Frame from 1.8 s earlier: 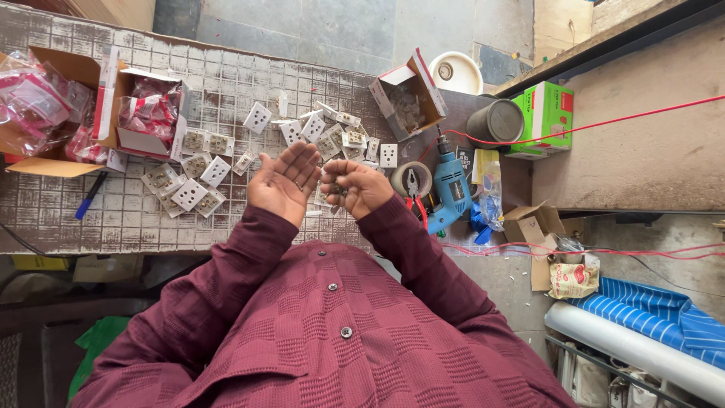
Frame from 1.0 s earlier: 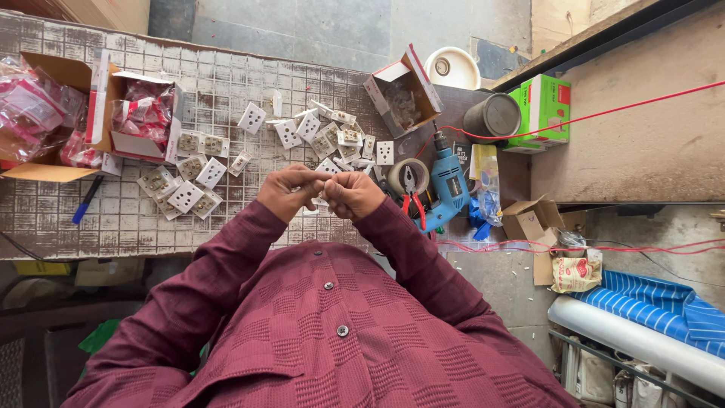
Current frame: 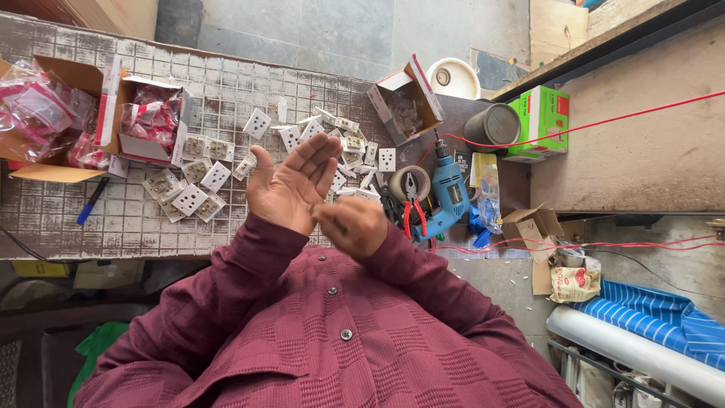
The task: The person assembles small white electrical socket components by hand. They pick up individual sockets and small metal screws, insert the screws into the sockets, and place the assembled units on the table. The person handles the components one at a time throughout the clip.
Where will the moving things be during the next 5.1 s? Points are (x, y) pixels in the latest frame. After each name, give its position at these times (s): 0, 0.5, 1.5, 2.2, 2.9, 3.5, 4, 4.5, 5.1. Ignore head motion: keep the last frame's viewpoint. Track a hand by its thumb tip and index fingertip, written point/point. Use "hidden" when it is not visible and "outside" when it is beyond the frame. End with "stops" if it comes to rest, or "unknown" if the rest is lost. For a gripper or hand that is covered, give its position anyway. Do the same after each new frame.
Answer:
small bunch of brass screws: hidden hidden (289, 202) hidden hidden (297, 184) (298, 185) (302, 180) (297, 190)
left hand: (247, 144)/(320, 138) (265, 149)/(316, 148) (260, 157)/(306, 159) (317, 179)/(323, 176) (318, 175)/(323, 185) (239, 146)/(316, 139) (240, 145)/(315, 135) (256, 145)/(315, 141) (272, 156)/(305, 155)
right hand: (326, 203)/(327, 202) (320, 205)/(323, 197) (344, 181)/(335, 181) (332, 172)/(333, 176) (330, 187)/(329, 175) (321, 206)/(322, 198) (326, 202)/(327, 196) (326, 202)/(325, 195) (313, 197)/(316, 187)

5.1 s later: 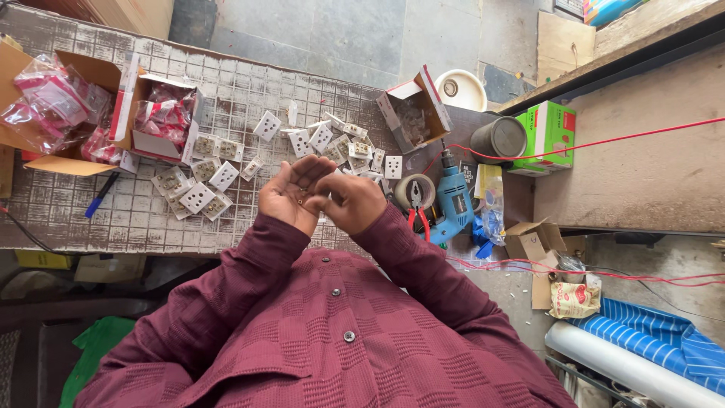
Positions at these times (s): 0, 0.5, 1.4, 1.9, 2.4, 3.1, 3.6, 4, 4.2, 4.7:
handful of small metal screws: hidden (345, 205) hidden hidden hidden (333, 194) (346, 206) (345, 207) hidden hidden
left hand: (279, 159)/(312, 159) (291, 168)/(312, 169) (321, 188)/(322, 183) (258, 156)/(309, 155) (268, 157)/(311, 152) (272, 161)/(307, 156) (276, 161)/(312, 161) (314, 177)/(321, 168) (321, 183)/(328, 176) (317, 178)/(318, 176)
right hand: (318, 201)/(322, 191) (341, 182)/(334, 174) (336, 181)/(330, 183) (318, 212)/(320, 209) (318, 208)/(321, 201) (334, 185)/(320, 175) (341, 178)/(334, 186) (338, 179)/(334, 181) (335, 178)/(339, 182) (330, 180)/(328, 184)

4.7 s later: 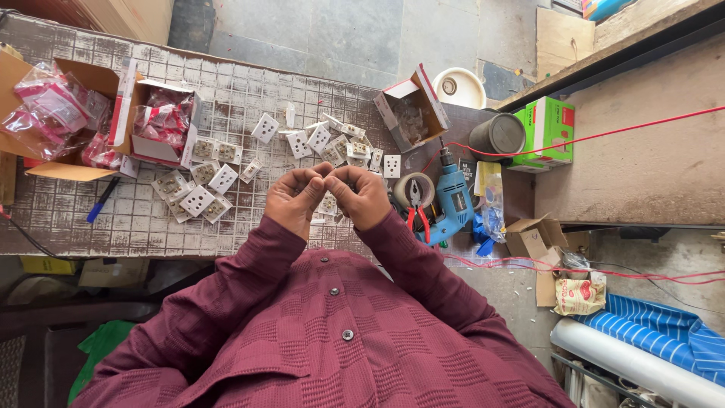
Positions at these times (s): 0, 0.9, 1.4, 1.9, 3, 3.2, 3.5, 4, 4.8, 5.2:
left hand: (316, 179)/(317, 177) (261, 155)/(308, 152) (263, 156)/(308, 151) (269, 156)/(308, 151) (314, 179)/(320, 172) (313, 179)/(315, 172) (267, 157)/(306, 157) (263, 154)/(310, 153) (272, 154)/(316, 151) (271, 155)/(311, 155)
right hand: (329, 180)/(327, 185) (326, 199)/(326, 201) (316, 199)/(323, 194) (316, 198)/(323, 193) (332, 175)/(334, 172) (332, 177)/(327, 183) (319, 206)/(321, 204) (318, 199)/(329, 196) (323, 198)/(331, 194) (318, 192)/(325, 188)

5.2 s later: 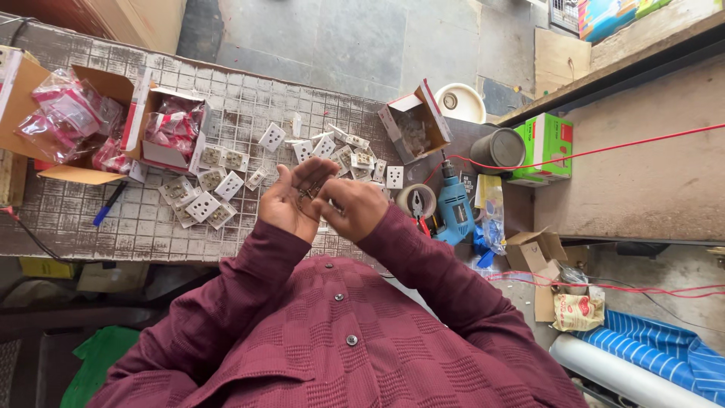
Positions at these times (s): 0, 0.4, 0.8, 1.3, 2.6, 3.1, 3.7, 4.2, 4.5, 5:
left hand: (276, 163)/(316, 164) (303, 175)/(313, 176) (324, 189)/(327, 176) (329, 198)/(337, 196) (295, 170)/(306, 201) (267, 159)/(319, 153) (276, 164)/(317, 160) (285, 168)/(318, 168) (291, 170)/(309, 177) (330, 197)/(334, 182)
right hand: (321, 201)/(328, 197) (345, 191)/(331, 182) (343, 194)/(332, 178) (345, 191)/(322, 171) (333, 204)/(337, 198) (331, 205)/(333, 204) (324, 204)/(330, 199) (324, 200)/(325, 190) (350, 184)/(339, 167) (343, 194)/(330, 174)

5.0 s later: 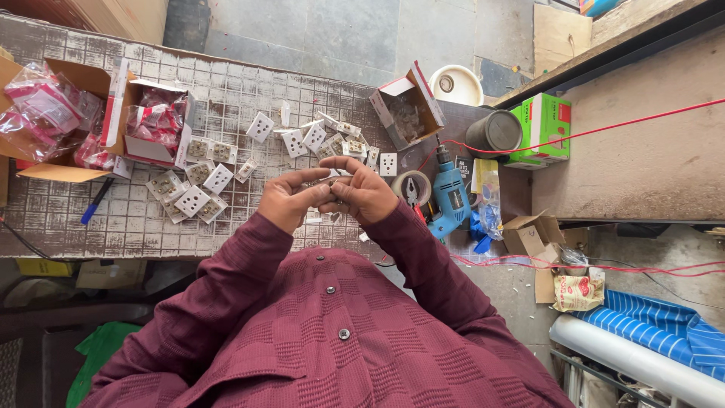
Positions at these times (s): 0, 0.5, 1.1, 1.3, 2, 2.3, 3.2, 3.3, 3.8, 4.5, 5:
small bunch of brass screws: hidden hidden hidden hidden (294, 179) (296, 180) (312, 197) (314, 199) (300, 197) (284, 194) hidden
left hand: (323, 187)/(327, 172) (327, 195)/(328, 185) (319, 191)/(318, 182) (319, 193)/(318, 186) (257, 152)/(302, 142) (269, 155)/(306, 146) (310, 172)/(319, 178) (308, 172)/(319, 180) (299, 173)/(307, 186) (276, 149)/(274, 169) (313, 206)/(312, 195)
right hand: (337, 183)/(323, 163) (341, 188)/(319, 181) (331, 187)/(327, 190) (328, 189)/(328, 188) (319, 201)/(318, 197) (325, 189)/(329, 184) (325, 183)/(326, 174) (324, 187)/(323, 176) (316, 186)/(311, 176) (325, 204)/(315, 192) (332, 179)/(315, 185)

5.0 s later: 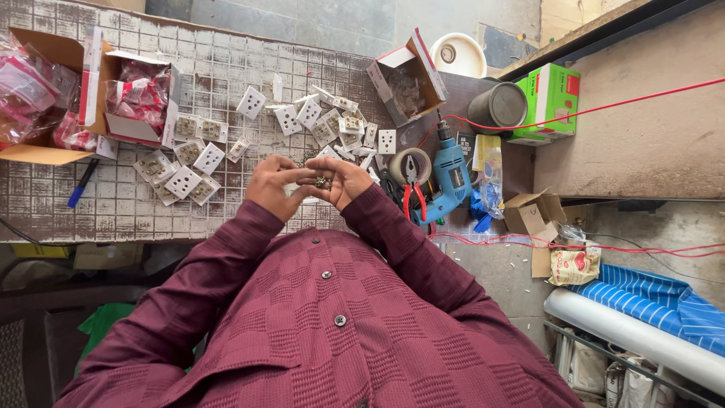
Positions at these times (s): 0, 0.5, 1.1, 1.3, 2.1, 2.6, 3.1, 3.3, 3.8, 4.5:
left hand: (310, 185)/(309, 174) (307, 176)/(307, 172) (240, 131)/(301, 117) (243, 126)/(305, 114) (255, 128)/(310, 118) (261, 128)/(312, 122) (260, 130)/(306, 127) (256, 131)/(300, 127) (327, 164)/(329, 155) (323, 164)/(328, 158)
right hand: (328, 157)/(311, 164) (322, 169)/(313, 171) (318, 173)/(320, 168) (322, 167)/(326, 161) (321, 173)/(325, 167) (323, 174)/(326, 168) (322, 164)/(322, 157) (338, 165)/(329, 147) (346, 150)/(339, 149) (339, 164)/(325, 159)

